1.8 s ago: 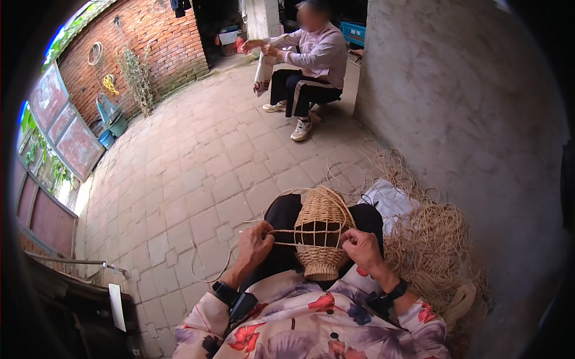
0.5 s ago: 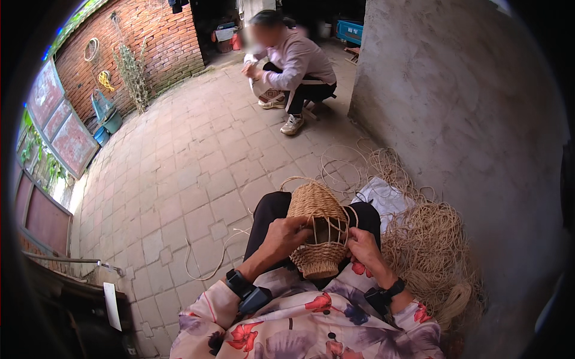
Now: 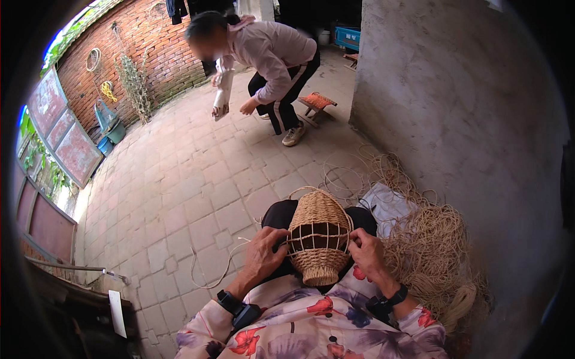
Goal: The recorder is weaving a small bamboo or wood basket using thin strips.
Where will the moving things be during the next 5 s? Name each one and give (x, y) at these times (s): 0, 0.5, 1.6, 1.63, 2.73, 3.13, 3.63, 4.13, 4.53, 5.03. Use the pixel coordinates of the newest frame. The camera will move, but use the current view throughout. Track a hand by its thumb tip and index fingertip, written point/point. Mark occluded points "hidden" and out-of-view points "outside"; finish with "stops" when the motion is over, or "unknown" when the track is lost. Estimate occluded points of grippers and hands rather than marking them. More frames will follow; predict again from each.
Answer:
small woven basket: (320, 237) (321, 236) (335, 232) (335, 233) (332, 233) (333, 232) (333, 230) (326, 232) stops
left hand: (285, 245)/(284, 234) (275, 241)/(271, 241) (317, 235)/(318, 233) (316, 235)/(318, 232) (313, 231)/(314, 229) (314, 231)/(314, 228) (315, 231)/(314, 229) (310, 229)/(311, 226) (308, 229)/(310, 226) (263, 237)/(263, 230)
right hand: (351, 242)/(351, 237) (356, 241)/(356, 238) (369, 235)/(370, 234) (369, 235)/(370, 234) (364, 234)/(365, 233) (364, 234)/(365, 234) (361, 232)/(364, 232) (359, 232)/(358, 227) (357, 234)/(353, 226) (355, 235)/(353, 228)

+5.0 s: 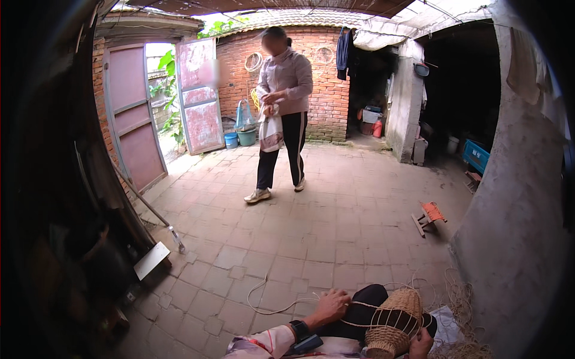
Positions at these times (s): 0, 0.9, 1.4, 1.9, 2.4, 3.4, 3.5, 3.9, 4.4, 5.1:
left hand: (350, 304)/(352, 299) (387, 317)/(386, 314) (392, 313)/(390, 310) (396, 314)/(392, 314) (398, 313)/(394, 311) (385, 318)/(383, 314) (364, 303)/(363, 305) (352, 296)/(352, 287) (357, 298)/(350, 300) (380, 328)/(380, 319)
right hand: (415, 336)/(416, 330) (457, 330)/(458, 327) (421, 343)/(424, 340) (424, 335)/(422, 336) (422, 335)/(423, 336) (422, 335)/(424, 337) (423, 336)/(424, 337) (421, 336)/(423, 339) (419, 335)/(421, 337) (416, 334)/(420, 336)

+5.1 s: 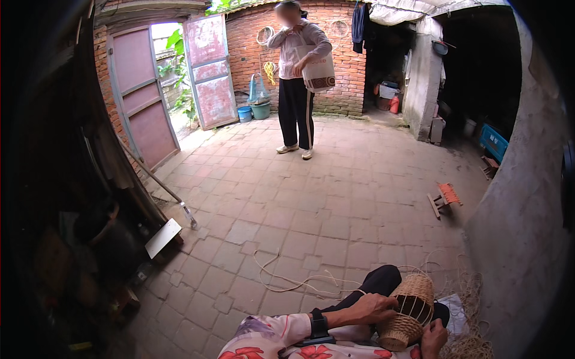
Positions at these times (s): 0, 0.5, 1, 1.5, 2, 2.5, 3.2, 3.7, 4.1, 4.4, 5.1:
left hand: (392, 314)/(393, 305) (394, 312)/(388, 321) (399, 312)/(394, 315) (397, 315)/(394, 318) (396, 312)/(392, 316) (383, 299)/(380, 300) (395, 312)/(398, 308) (418, 282)/(423, 279) (409, 309)/(423, 298) (403, 305)/(414, 292) (402, 308)/(411, 295)
right hand: (427, 323)/(430, 326) (425, 326)/(428, 329) (425, 324)/(427, 329) (427, 324)/(428, 323) (424, 322)/(424, 319) (421, 320)/(422, 313) (416, 312)/(415, 308) (400, 324)/(412, 312) (410, 324)/(412, 319) (415, 308)/(414, 305) (416, 308)/(418, 304)

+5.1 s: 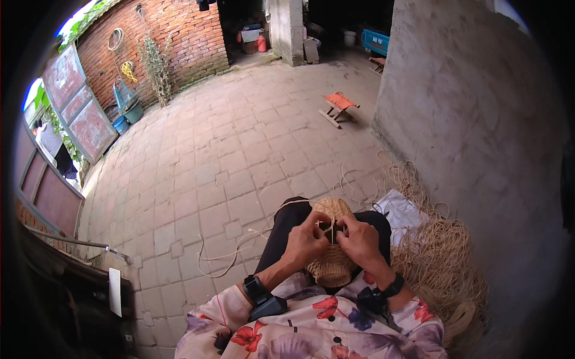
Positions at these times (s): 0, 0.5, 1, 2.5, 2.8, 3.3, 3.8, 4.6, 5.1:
small woven basket: (332, 242) (330, 240) (334, 239) (344, 235) (344, 236) (351, 231) (332, 239) stops
left hand: (325, 239)/(328, 221) (311, 230)/(310, 231) (324, 234)/(323, 227) (186, 208)/(184, 207) (295, 270)/(301, 267) (319, 236)/(321, 227) (217, 232)/(213, 221) (315, 251)/(318, 241) (318, 232)/(324, 229)
right hand: (341, 232)/(342, 227) (349, 234)/(347, 231) (354, 238)/(352, 237) (375, 243)/(375, 241) (377, 243)/(377, 241) (380, 241)/(381, 242) (368, 240)/(371, 236) (347, 233)/(352, 226) (338, 219)/(343, 220)

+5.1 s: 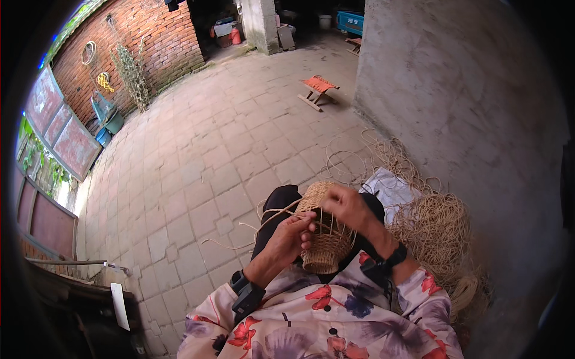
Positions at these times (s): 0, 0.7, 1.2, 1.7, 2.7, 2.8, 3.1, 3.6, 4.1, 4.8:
left hand: (306, 219)/(312, 215) (302, 207)/(305, 208) (312, 217)/(311, 208) (295, 229)/(294, 225) (322, 223)/(324, 216) (321, 223)/(324, 215) (292, 225)/(290, 221) (303, 223)/(302, 222) (307, 221)/(306, 223) (302, 223)/(304, 220)
right hand: (325, 203)/(331, 204) (333, 243)/(324, 229) (325, 239)/(322, 232) (327, 219)/(329, 214) (350, 227)/(352, 224) (351, 227)/(352, 223) (351, 222)/(354, 218) (352, 222)/(355, 218) (355, 218)/(358, 209) (352, 232)/(347, 224)

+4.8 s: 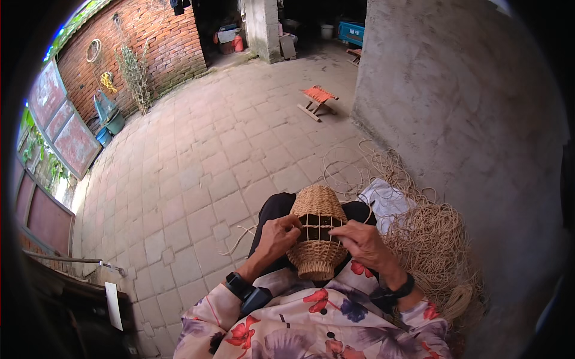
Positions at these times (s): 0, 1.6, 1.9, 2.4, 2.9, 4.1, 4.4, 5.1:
left hand: (297, 230)/(298, 227) (273, 232)/(272, 230) (286, 229)/(287, 221) (235, 235)/(235, 235) (285, 230)/(285, 223) (277, 241)/(272, 243) (200, 252)/(196, 248) (201, 246)/(199, 243)
right hand: (345, 240)/(341, 232) (333, 239)/(333, 234) (333, 237)/(332, 233) (329, 238)/(330, 233) (357, 230)/(356, 226) (344, 237)/(344, 237) stops

